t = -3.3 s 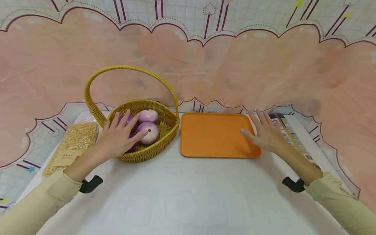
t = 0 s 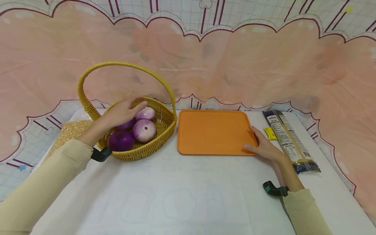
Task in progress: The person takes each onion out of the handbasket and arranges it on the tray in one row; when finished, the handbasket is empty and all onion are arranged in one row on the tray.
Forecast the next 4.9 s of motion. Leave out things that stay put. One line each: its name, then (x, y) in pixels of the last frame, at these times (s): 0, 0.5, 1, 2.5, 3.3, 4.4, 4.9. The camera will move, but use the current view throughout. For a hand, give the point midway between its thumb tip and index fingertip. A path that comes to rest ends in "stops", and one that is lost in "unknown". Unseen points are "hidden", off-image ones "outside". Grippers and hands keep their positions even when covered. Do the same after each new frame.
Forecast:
left hand: (143, 100) (143, 100) (148, 99) (144, 100) (149, 106) (153, 116) (153, 112)

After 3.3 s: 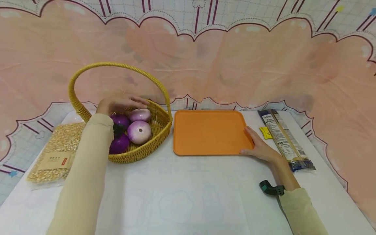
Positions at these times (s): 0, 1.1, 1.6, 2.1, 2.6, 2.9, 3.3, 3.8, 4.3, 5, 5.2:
pale purple onion: (140, 116) (142, 117) (142, 113) (143, 108) (139, 110) (137, 111) (137, 108) (136, 110) (158, 128) (184, 137) (189, 137)
left hand: (144, 107) (148, 117) (148, 113) (149, 109) (145, 108) (142, 108) (141, 102) (139, 103) (161, 123) (188, 136) (192, 137)

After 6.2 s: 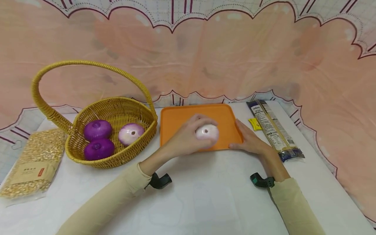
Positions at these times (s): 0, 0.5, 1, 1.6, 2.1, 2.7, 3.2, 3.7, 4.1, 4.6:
pale purple onion: (206, 134) (217, 130) (218, 123) (219, 114) (222, 108) (223, 106) (226, 107) stops
left hand: (211, 133) (222, 129) (223, 122) (224, 111) (225, 105) (226, 103) (228, 103) (230, 102) (230, 99) (233, 87)

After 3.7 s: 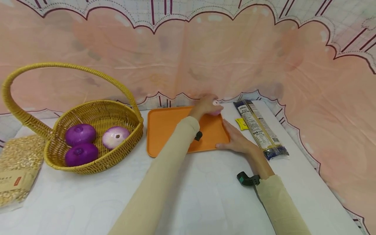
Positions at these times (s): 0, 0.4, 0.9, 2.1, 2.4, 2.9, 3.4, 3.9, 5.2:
left hand: (217, 103) (216, 100) (218, 87) (220, 126) (209, 141) (203, 147) (183, 160) (160, 162) (96, 120)

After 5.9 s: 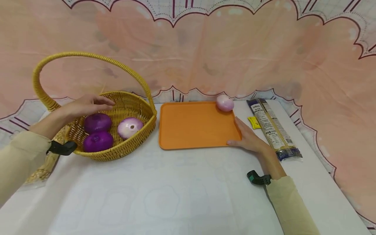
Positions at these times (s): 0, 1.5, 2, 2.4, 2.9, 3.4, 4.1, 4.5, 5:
dark purple onion: (98, 123) (100, 120) (99, 117) (100, 117) (97, 116) (85, 117) (104, 131) (143, 132) (168, 128)
left hand: (111, 105) (112, 120) (113, 117) (114, 116) (110, 117) (98, 119) (116, 132) (152, 131) (176, 125)

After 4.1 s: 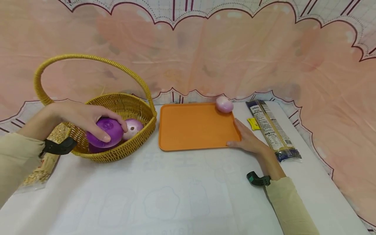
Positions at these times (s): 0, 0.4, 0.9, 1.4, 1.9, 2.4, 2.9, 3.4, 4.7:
dark purple onion: (105, 133) (143, 135) (168, 130) (186, 122) (198, 116) (203, 108) (205, 104) (207, 103) (209, 105)
left hand: (116, 134) (152, 133) (176, 127) (192, 118) (201, 115) (204, 108) (206, 103) (208, 101) (208, 104)

